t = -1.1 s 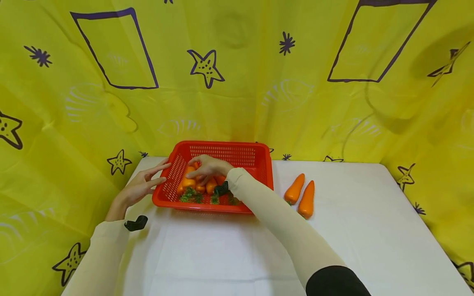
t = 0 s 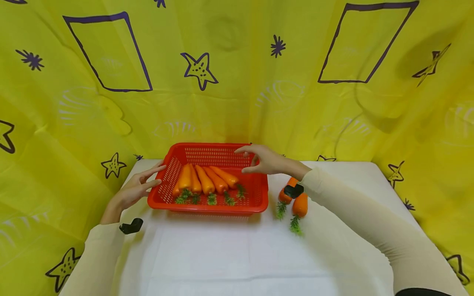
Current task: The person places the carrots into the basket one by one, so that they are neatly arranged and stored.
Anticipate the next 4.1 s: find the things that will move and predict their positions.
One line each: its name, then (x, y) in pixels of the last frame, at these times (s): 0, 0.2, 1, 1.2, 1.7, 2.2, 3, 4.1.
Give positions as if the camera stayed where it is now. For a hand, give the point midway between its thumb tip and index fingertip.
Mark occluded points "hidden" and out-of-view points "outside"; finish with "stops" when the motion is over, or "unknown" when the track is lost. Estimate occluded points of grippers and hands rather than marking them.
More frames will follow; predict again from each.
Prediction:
orange toy carrot with green leaves: (301, 203) (301, 203) (301, 203) (301, 203) (301, 203) (301, 201) (299, 199) (313, 183)
right hand: (242, 163) (257, 163) (305, 175) (307, 179) (306, 189) (303, 194) (300, 195) (313, 180)

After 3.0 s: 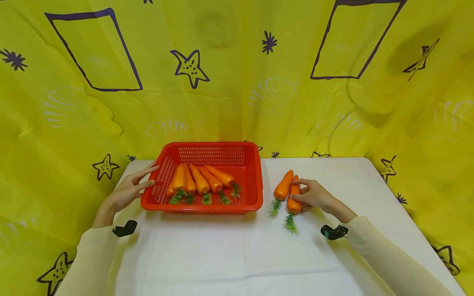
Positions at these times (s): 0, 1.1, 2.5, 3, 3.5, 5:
orange toy carrot with green leaves: (294, 197) (307, 180) (274, 162) (238, 161) (212, 164) (194, 177)
right hand: (295, 192) (307, 177) (274, 161) (236, 158) (210, 161) (191, 173)

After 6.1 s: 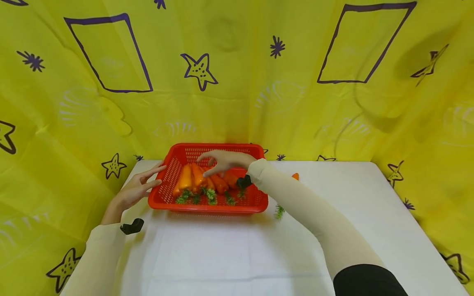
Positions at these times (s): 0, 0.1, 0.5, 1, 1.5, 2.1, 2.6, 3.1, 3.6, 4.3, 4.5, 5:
orange toy carrot with green leaves: (294, 178) (294, 178) (294, 178) (294, 178) (294, 178) (294, 178) (294, 178) (295, 191) stops
right hand: (203, 170) (207, 169) (230, 165) (274, 162) (303, 169) (305, 173) (301, 179) (293, 184) (288, 184) stops

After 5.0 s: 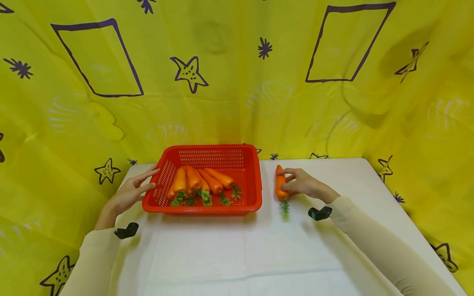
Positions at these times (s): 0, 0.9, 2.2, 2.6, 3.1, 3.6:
orange toy carrot with green leaves: (281, 184) (297, 168) (262, 158) (233, 158) (214, 167) (208, 174)
right hand: (282, 182) (299, 168) (263, 155) (235, 157) (215, 166) (208, 171)

